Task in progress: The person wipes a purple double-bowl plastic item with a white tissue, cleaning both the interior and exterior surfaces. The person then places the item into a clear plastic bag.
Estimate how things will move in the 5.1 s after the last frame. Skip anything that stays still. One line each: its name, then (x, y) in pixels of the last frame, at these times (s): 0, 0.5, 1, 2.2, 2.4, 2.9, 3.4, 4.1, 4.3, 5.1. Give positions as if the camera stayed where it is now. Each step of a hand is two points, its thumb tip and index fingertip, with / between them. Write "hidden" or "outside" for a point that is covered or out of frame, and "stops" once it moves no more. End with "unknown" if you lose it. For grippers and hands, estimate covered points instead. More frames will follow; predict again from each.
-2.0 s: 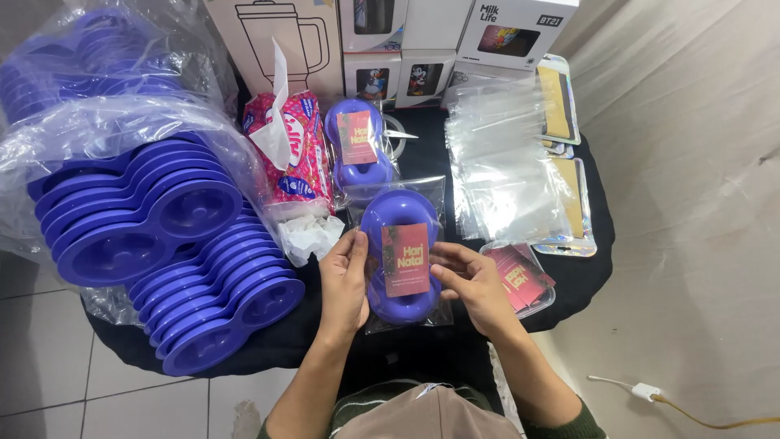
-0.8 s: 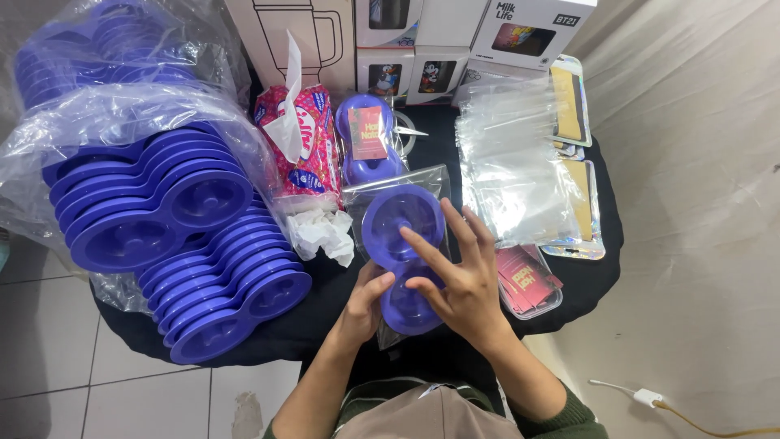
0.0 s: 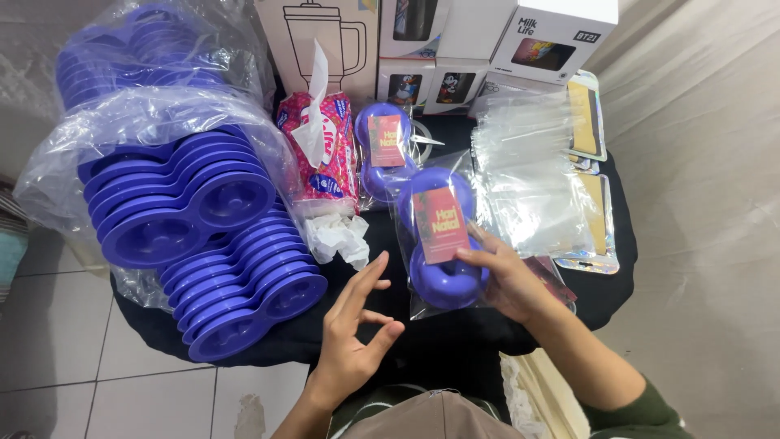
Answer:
bagged purple double-bowl mold with red card: (442, 238) (395, 142) (387, 147) stops
purple double-bowl plastic mold: (190, 221) (190, 221) (190, 221) (190, 221) (190, 221) (226, 251) (362, 245) (423, 261) (415, 256) (419, 233)
crumpled white tissue: (344, 241) (344, 241) (344, 241) (344, 241) (344, 241) (344, 241) (465, 265) (444, 247) (483, 271) (487, 234)
left hand: (402, 323)/(384, 263) (400, 297)/(401, 280) (397, 298)/(400, 284) (142, 265)/(101, 259) (134, 261)/(81, 258) (174, 319)/(146, 339) (317, 306)/(299, 303) (374, 315)/(364, 273) (358, 306)/(345, 267) (369, 290)/(353, 247)
right hand: (456, 253)/(440, 224) (406, 146)/(421, 128) (394, 156)/(424, 123) (404, 349)/(394, 309) (407, 339)/(399, 307) (362, 289)/(346, 266) (495, 276)/(494, 261) (448, 261)/(439, 265) (517, 286)/(511, 285) (505, 250)/(499, 247)

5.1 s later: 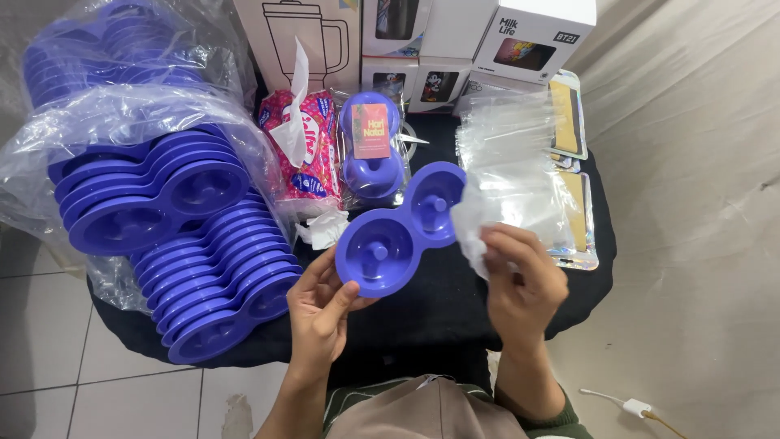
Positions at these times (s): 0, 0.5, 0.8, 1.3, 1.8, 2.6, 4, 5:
purple double-bowl plastic mold: (407, 227) (426, 229) (424, 228) (436, 238) (418, 233) (418, 242) (424, 250) (419, 251)
crumpled white tissue: (473, 227) (412, 252) (464, 250) (413, 254) (491, 239) (451, 275) (523, 230) (469, 227)
left hand: (357, 284)/(341, 241) (386, 297)/(372, 261) (375, 297)/(359, 252) (389, 301)/(384, 258) (372, 295)/(359, 250) (361, 298)/(356, 253) (358, 295)/(357, 254) (355, 295)/(353, 259)
right hand: (491, 243)/(485, 240) (390, 283)/(417, 262) (459, 274)/(457, 264) (405, 286)/(400, 268) (508, 260)/(491, 254) (447, 296)/(466, 290) (521, 257)/(562, 234) (468, 245)/(468, 219)

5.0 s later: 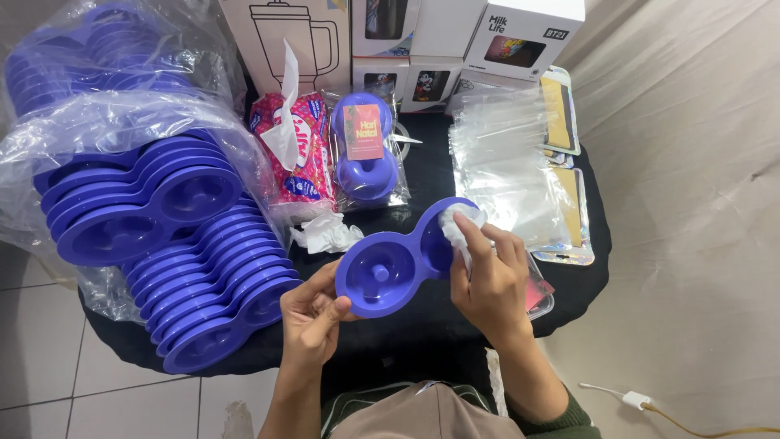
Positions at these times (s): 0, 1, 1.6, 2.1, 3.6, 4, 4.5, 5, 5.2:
purple double-bowl plastic mold: (412, 252) (434, 270) (407, 254) (390, 247) (396, 256) (396, 255) (427, 269) (412, 261) (416, 259)
crumpled white tissue: (462, 227) (488, 282) (518, 241) (467, 261) (418, 336) (416, 318) (445, 252) (444, 310) (532, 265)
left hand: (349, 298)/(346, 262) (387, 333)/(370, 314) (383, 318)/(333, 260) (372, 318)/(324, 268) (367, 321)/(313, 266) (372, 322)/(319, 272) (392, 333)/(375, 302) (388, 326)/(349, 287) (391, 326)/(356, 288)
right hand: (461, 245)/(460, 219) (490, 266)/(500, 219) (493, 242)/(518, 216) (485, 277)/(462, 251) (441, 332)/(415, 330) (448, 322)/(412, 317) (454, 261)/(452, 239) (456, 323)/(446, 306) (540, 264)/(561, 251)

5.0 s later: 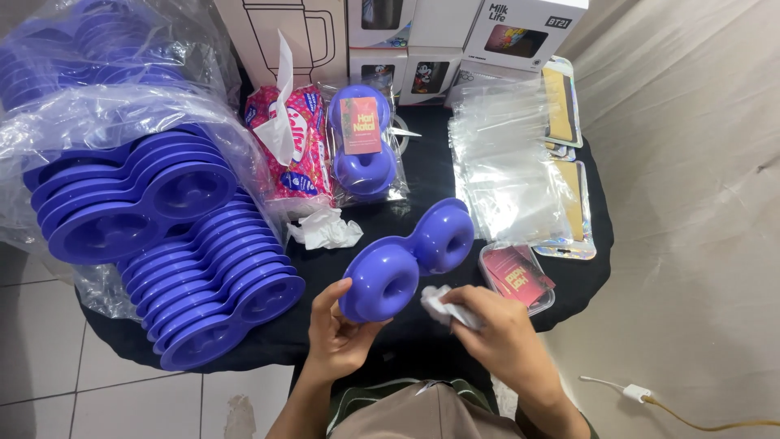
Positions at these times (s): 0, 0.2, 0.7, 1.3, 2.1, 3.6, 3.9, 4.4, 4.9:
purple double-bowl plastic mold: (412, 257) (416, 256) (429, 266) (428, 259) (426, 261) (415, 254) (406, 249) (420, 264) (418, 275)
crumpled white tissue: (445, 307) (535, 262) (446, 261) (453, 265) (441, 247) (431, 247) (420, 232) (445, 230) (466, 225)
left hand: (388, 324)/(348, 285) (391, 324)/(355, 286) (394, 330)/(377, 305) (392, 326)/(360, 306) (395, 324)/(371, 289) (398, 322)/(367, 280) (394, 317)/(363, 270) (389, 324)/(352, 272) (377, 331)/(338, 276)
right hand: (457, 320)/(446, 303) (543, 260)/(564, 248) (450, 279)/(440, 263) (455, 268)/(460, 252) (454, 263)/(438, 265) (447, 262)/(432, 259) (447, 246)/(424, 241) (452, 252)/(443, 228) (490, 235)/(472, 228)

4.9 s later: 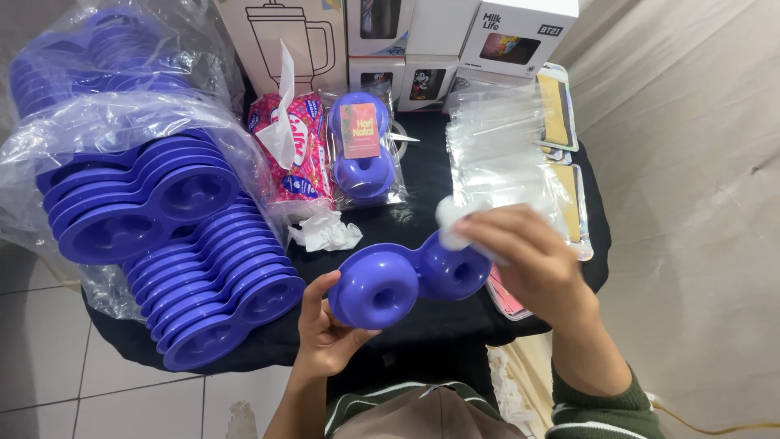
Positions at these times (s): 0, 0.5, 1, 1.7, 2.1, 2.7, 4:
purple double-bowl plastic mold: (414, 276) (388, 258) (384, 235) (379, 234) (401, 242) (404, 246) (379, 236)
crumpled white tissue: (458, 224) (528, 199) (446, 275) (483, 247) (413, 244) (451, 274) (408, 261)
left hand: (375, 331)/(336, 277) (353, 317)/(293, 253) (366, 294)/(302, 244) (370, 296)/(304, 248) (389, 314)/(336, 273) (378, 314)/(339, 308) (384, 301)/(317, 264)
right hand: (481, 235)/(464, 227) (532, 192)/(529, 182) (445, 282)/(439, 269) (486, 250)/(481, 237) (419, 257)/(411, 230) (450, 287)/(458, 266) (401, 271)/(409, 258)

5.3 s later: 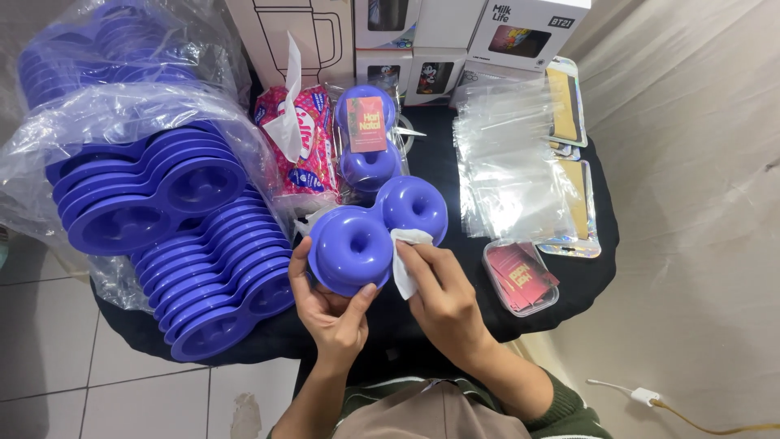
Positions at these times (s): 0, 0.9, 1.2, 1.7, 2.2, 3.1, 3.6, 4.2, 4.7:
purple double-bowl plastic mold: (381, 230) (401, 252) (403, 255) (411, 238) (404, 229) (419, 233) (417, 237) (398, 232) (422, 232)
crumpled white tissue: (407, 256) (509, 218) (504, 210) (493, 207) (469, 245) (385, 288) (388, 241) (385, 300) (384, 258)
left hand: (367, 284)/(305, 243) (349, 286)/(319, 229) (351, 294)/(318, 230) (388, 300)/(339, 241) (395, 295)/(349, 249) (405, 304)/(369, 244) (411, 321)/(371, 240) (330, 269)/(327, 229) (360, 281)/(366, 247)
right hand: (415, 255)/(395, 242) (517, 224)/(489, 210) (517, 216)/(483, 199) (478, 215)/(480, 202) (490, 250)/(460, 243) (387, 308)/(376, 291) (409, 267)/(380, 251) (395, 313)/(375, 302) (399, 258)/(368, 261)

